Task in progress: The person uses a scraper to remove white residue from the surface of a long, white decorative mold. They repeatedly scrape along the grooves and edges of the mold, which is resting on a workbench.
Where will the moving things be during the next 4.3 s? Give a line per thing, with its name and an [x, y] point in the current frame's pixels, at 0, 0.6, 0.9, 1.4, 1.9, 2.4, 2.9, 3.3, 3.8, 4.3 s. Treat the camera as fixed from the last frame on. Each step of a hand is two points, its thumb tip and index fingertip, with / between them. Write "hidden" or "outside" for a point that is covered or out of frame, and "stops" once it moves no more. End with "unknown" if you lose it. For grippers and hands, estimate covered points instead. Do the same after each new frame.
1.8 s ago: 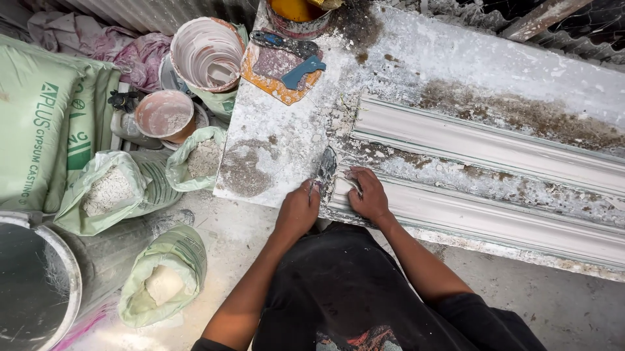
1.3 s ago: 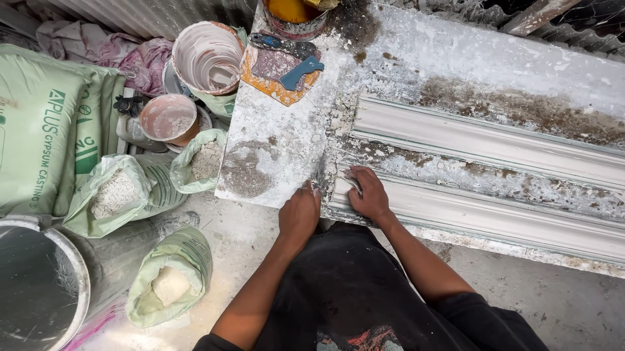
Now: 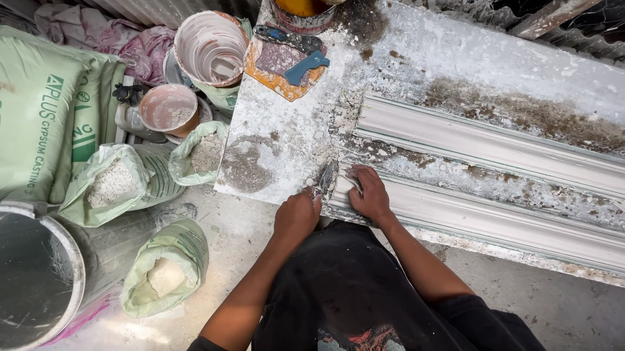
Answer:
metal scraper: [326, 179] [317, 173] [323, 186] [303, 167] [344, 147] [296, 146] [267, 153] [247, 159] [274, 134] [239, 157]
left hand: [320, 198]/[311, 197] [307, 190]/[301, 192] [312, 201]/[302, 202] [301, 188]/[295, 191] [338, 151]/[337, 144] [287, 147]/[290, 145] [261, 156]/[258, 153] [235, 157]/[234, 155] [260, 132]/[255, 130] [225, 154]/[220, 153]

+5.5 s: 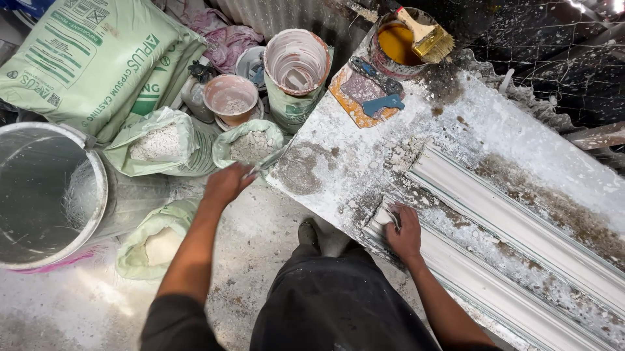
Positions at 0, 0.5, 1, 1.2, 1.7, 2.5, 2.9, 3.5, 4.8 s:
metal scraper: [266, 164] [280, 146] [250, 158] [280, 172] [424, 184] [442, 183] [442, 194] [442, 195] [572, 227]
left hand: [255, 176]/[251, 167] [278, 155]/[283, 150] [268, 167]/[261, 165] [286, 189]/[280, 182] [422, 215]/[413, 195] [471, 218]/[448, 201] [458, 213]/[437, 199] [423, 207]/[414, 192] [549, 228]/[552, 228]
right hand: [392, 222]/[392, 210] [384, 222]/[392, 206] [378, 207]/[377, 198] [393, 218]/[391, 209] [460, 234]/[454, 238] [507, 220]/[523, 195] [511, 219]/[526, 195] [519, 275]/[539, 268] [607, 308]/[616, 303]

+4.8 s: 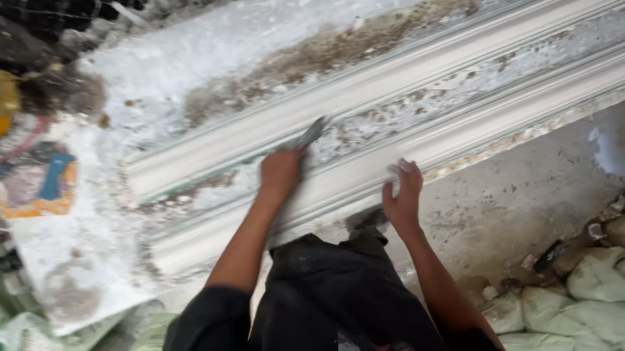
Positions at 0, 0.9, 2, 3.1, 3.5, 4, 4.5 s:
metal scraper: [311, 135] [503, 37] outside outside outside outside outside
left hand: [295, 159]/[301, 152] [494, 61]/[486, 64] outside outside outside outside outside
right hand: [386, 179]/[389, 166] [613, 85]/[613, 74] outside outside outside outside outside

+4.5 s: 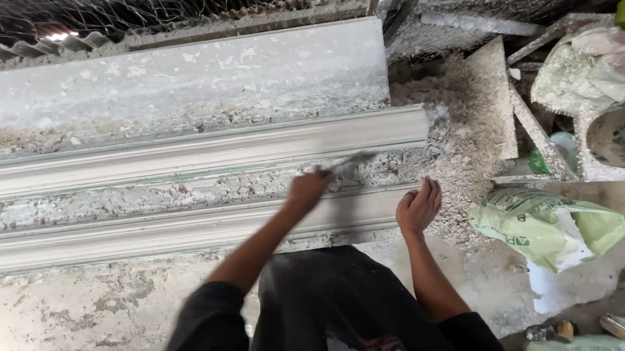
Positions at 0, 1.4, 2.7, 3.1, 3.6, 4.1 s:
metal scraper: [350, 163] [388, 174] [396, 176] [413, 134] [381, 92] [365, 90]
left hand: [315, 183]/[329, 175] [376, 187]/[378, 183] [386, 188]/[387, 180] [393, 145]/[408, 125] [363, 101]/[366, 96] [342, 91]/[344, 89]
right hand: [417, 191]/[424, 177] [424, 186]/[432, 176] [428, 183]/[428, 176] [426, 182]/[425, 177] [429, 182]/[426, 178] [432, 180]/[431, 174]

